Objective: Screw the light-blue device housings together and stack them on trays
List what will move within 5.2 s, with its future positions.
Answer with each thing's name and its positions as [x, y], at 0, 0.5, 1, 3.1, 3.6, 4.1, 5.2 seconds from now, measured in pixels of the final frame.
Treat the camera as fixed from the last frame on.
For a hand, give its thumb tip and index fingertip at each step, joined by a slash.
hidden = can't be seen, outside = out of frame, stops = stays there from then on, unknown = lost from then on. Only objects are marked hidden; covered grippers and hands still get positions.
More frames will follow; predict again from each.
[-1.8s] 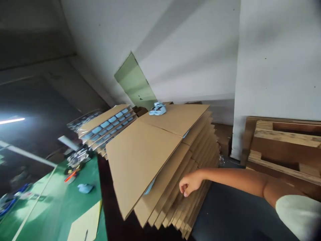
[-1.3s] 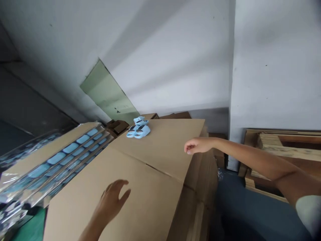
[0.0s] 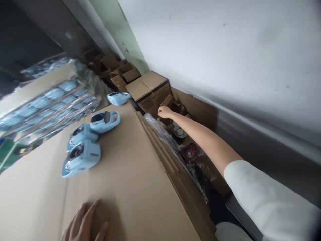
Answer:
right hand: [160, 115]/[159, 116] [127, 106]/[127, 102] [126, 105]/[126, 98] unknown

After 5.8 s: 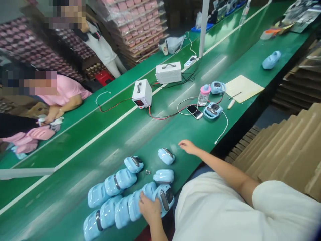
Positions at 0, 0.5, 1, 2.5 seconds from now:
light-blue device housing: [165, 198] [165, 200] [161, 191] [161, 191]
white charging cable: [223, 131] [222, 135] [243, 92] [161, 142]
left hand: [153, 198]/[141, 194] [153, 197]/[145, 194] [155, 182]/[147, 180] [141, 171]/[139, 171]
right hand: [182, 147]/[178, 146] [220, 141]/[219, 144] [252, 85]/[251, 83] [172, 150]/[177, 154]

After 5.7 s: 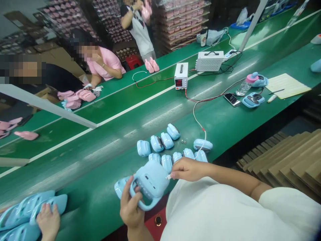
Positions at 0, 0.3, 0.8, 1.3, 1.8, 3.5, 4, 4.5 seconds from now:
white charging cable: [204, 143] [205, 142] [208, 142] [207, 143] [205, 141] [209, 141] [208, 141] [212, 143]
light-blue device housing: [150, 183] [167, 182] [175, 181] [169, 186] [140, 184] [137, 181] stops
light-blue device housing: hidden [155, 162] [155, 162] [155, 162] [155, 162] hidden hidden [147, 172]
left hand: [126, 192]/[125, 184] [158, 188]/[163, 193] [168, 184]/[172, 188] [157, 188]/[163, 189] [135, 186]/[139, 181] unknown
right hand: [171, 177]/[181, 180] [177, 186]/[188, 186] [182, 184]/[190, 186] [182, 169]/[193, 173] [188, 152]/[197, 157] [176, 176]/[184, 179] [173, 174]/[178, 178] [182, 156]/[190, 162]

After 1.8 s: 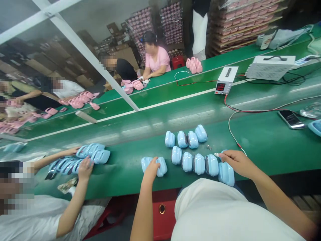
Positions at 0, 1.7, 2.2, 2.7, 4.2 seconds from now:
white charging cable: [242, 150] [246, 153] [244, 153] [249, 157] [252, 160]
light-blue device housing: [177, 155] hidden hidden [168, 159] [174, 158]
light-blue device housing: [170, 139] [170, 139] [170, 139] [170, 139] [191, 154]
right hand: [218, 154]/[226, 164] [199, 172]/[206, 180] [195, 169]/[199, 175] [208, 157]/[215, 166] [198, 165]/[202, 172]

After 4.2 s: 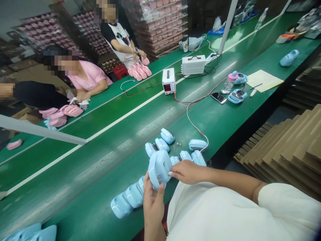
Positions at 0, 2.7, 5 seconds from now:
white charging cable: [207, 145] [203, 148] [211, 150]
light-blue device housing: [160, 168] [133, 171] [133, 171]
light-blue device housing: [150, 149] [154, 173] [144, 160]
light-blue device housing: [162, 145] [162, 145] [156, 148]
left hand: [161, 181]/[158, 173] [148, 176]/[147, 173] [157, 153]/[155, 155]
right hand: [170, 175]/[177, 178] [165, 178]/[175, 180] [177, 160]/[180, 166]

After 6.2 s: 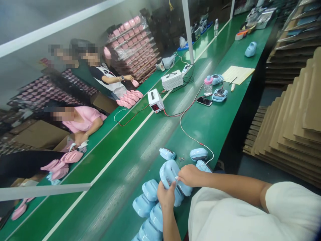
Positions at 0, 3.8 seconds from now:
white charging cable: [212, 155] [219, 154]
light-blue device housing: [170, 174] [162, 170]
right hand: [178, 178]/[183, 180] [190, 167]/[195, 171]

